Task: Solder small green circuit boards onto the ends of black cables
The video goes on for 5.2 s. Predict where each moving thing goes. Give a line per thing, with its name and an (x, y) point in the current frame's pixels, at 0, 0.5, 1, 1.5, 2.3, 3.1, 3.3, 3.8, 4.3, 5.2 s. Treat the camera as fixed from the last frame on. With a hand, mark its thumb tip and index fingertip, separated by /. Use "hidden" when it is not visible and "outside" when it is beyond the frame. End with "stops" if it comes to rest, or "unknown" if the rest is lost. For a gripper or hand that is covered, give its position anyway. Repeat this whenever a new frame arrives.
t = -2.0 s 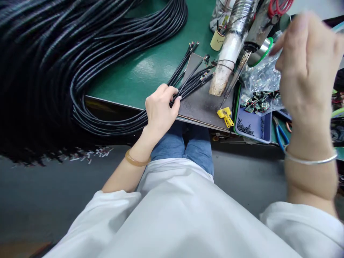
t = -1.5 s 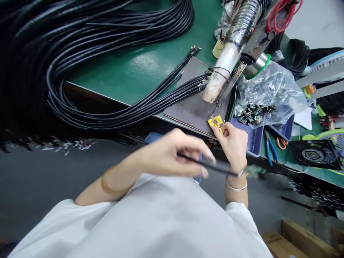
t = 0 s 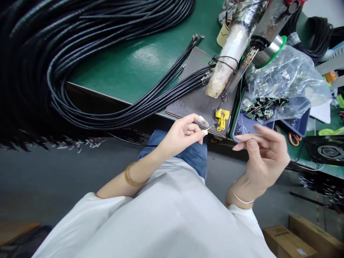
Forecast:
black cable with green circuit board: (203, 128) (210, 129) (211, 119) (215, 114) (215, 114) (214, 115) (215, 114) (215, 114) (215, 114) (213, 122)
left hand: (209, 132)/(204, 129) (211, 127)/(208, 129) (213, 119)/(210, 120) (218, 114)/(213, 116) (219, 113)/(214, 115) (215, 115)/(212, 117) (216, 115)/(213, 116) (216, 114)/(213, 116) (217, 114)/(212, 116) (213, 123)/(208, 124)
right hand: (250, 135)/(259, 126) (230, 133)/(233, 136) (220, 130)/(222, 133) (222, 126)/(224, 129) (222, 125)/(221, 125) (221, 126)/(221, 126) (221, 125)/(220, 125) (221, 124)/(219, 124) (224, 125)/(223, 126) (220, 131)/(221, 130)

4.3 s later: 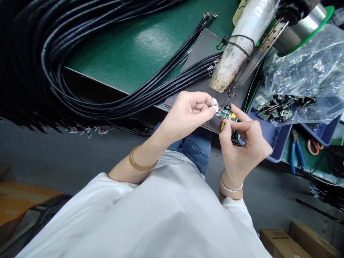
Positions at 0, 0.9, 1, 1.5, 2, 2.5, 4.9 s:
black cable with green circuit board: (219, 112) (216, 121) (214, 124) (211, 130) (215, 118) (219, 114) (208, 135)
left hand: (221, 112)/(215, 114) (215, 122)/(210, 122) (213, 125)/(208, 124) (214, 131)/(208, 130) (215, 120)/(212, 121) (219, 114)/(216, 119) (203, 144)/(210, 138)
right hand: (228, 125)/(227, 127) (223, 132)/(224, 131) (224, 132)/(226, 130) (219, 135)/(214, 129) (221, 127)/(222, 128) (224, 122)/(223, 122) unknown

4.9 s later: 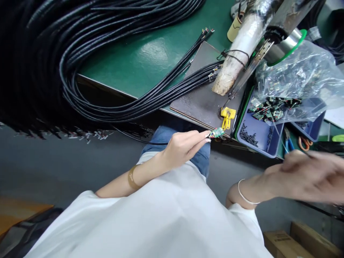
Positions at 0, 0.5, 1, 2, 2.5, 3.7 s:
black cable with green circuit board: (211, 134) (212, 141) (215, 126) (214, 129) (212, 124) (220, 111)
left hand: (207, 143)/(213, 136) (211, 145)/(208, 148) (215, 132)/(217, 131) (212, 136)/(217, 133) (212, 125)/(211, 128) (219, 112)/(217, 115)

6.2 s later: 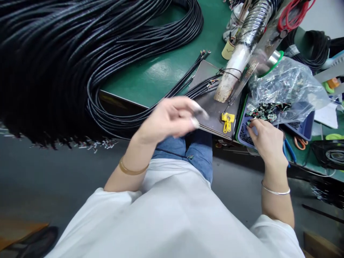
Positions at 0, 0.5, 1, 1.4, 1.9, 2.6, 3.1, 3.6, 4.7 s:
black cable: (198, 113) (209, 127) (211, 130) (210, 130) (209, 131) (209, 131) (207, 135) (207, 132) (206, 130)
small green circuit board: (249, 125) (261, 125) (237, 125) (230, 125) (229, 125) (231, 126) (228, 129) (225, 130) (221, 129)
left hand: (197, 121)/(199, 114) (215, 129)/(219, 124) (220, 132)/(220, 129) (223, 129)/(222, 130) (222, 131)/(220, 130) (220, 133)/(217, 133) (219, 138)/(216, 137) (219, 133)/(217, 133) (218, 130)/(212, 131)
right hand: (250, 127)/(250, 127) (264, 124)/(268, 127) (239, 130)/(242, 132) (233, 133)/(236, 134) (230, 131)/(233, 131) (234, 132)/(238, 133) (230, 131)/(233, 133) (230, 133)/(233, 135) (223, 136)/(226, 136)

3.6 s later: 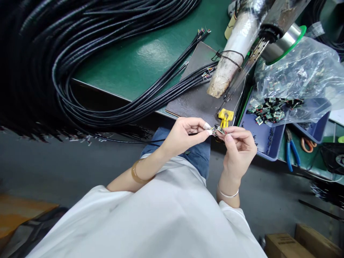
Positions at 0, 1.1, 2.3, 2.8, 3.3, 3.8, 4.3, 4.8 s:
black cable: (199, 133) (198, 130) (202, 119) (201, 117) (201, 117) (200, 118) (201, 116) (199, 118)
small green circuit board: (220, 130) (215, 130) (220, 116) (223, 112) (222, 112) (221, 113) (221, 110) (218, 113)
left hand: (212, 135)/(210, 133) (211, 131)/(205, 131) (212, 119)/(212, 124) stops
right hand: (225, 135)/(229, 137) (217, 138)/(219, 140) (218, 127)/(219, 130) (220, 123)/(221, 126) (220, 122)/(221, 126) (219, 124)/(220, 128) (220, 121)/(220, 123) (217, 124)/(218, 127)

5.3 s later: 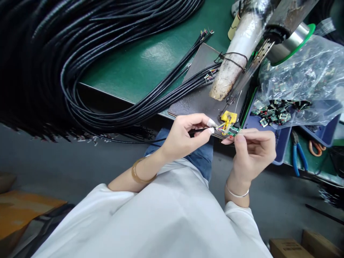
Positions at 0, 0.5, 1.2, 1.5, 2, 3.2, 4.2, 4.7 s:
black cable: (201, 130) (197, 137) (198, 135) (199, 141) (203, 135) (205, 116) (204, 121) (203, 128)
small green circuit board: (233, 131) (221, 139) (220, 134) (219, 146) (219, 136) (225, 115) (224, 120) (222, 135)
left hand: (215, 133)/(215, 131) (215, 141)/(214, 138) (213, 140)/(212, 138) (214, 148)/(213, 148) (213, 140)/(209, 140) (216, 120)/(213, 124) (216, 125)/(214, 130) (214, 127)/(211, 132)
right hand: (232, 133)/(238, 138) (226, 142)/(222, 132) (223, 149)/(221, 137) (223, 146)/(218, 138) (228, 150)/(223, 145) (225, 125)/(225, 127) (227, 127)/(227, 129) (226, 139)/(228, 136)

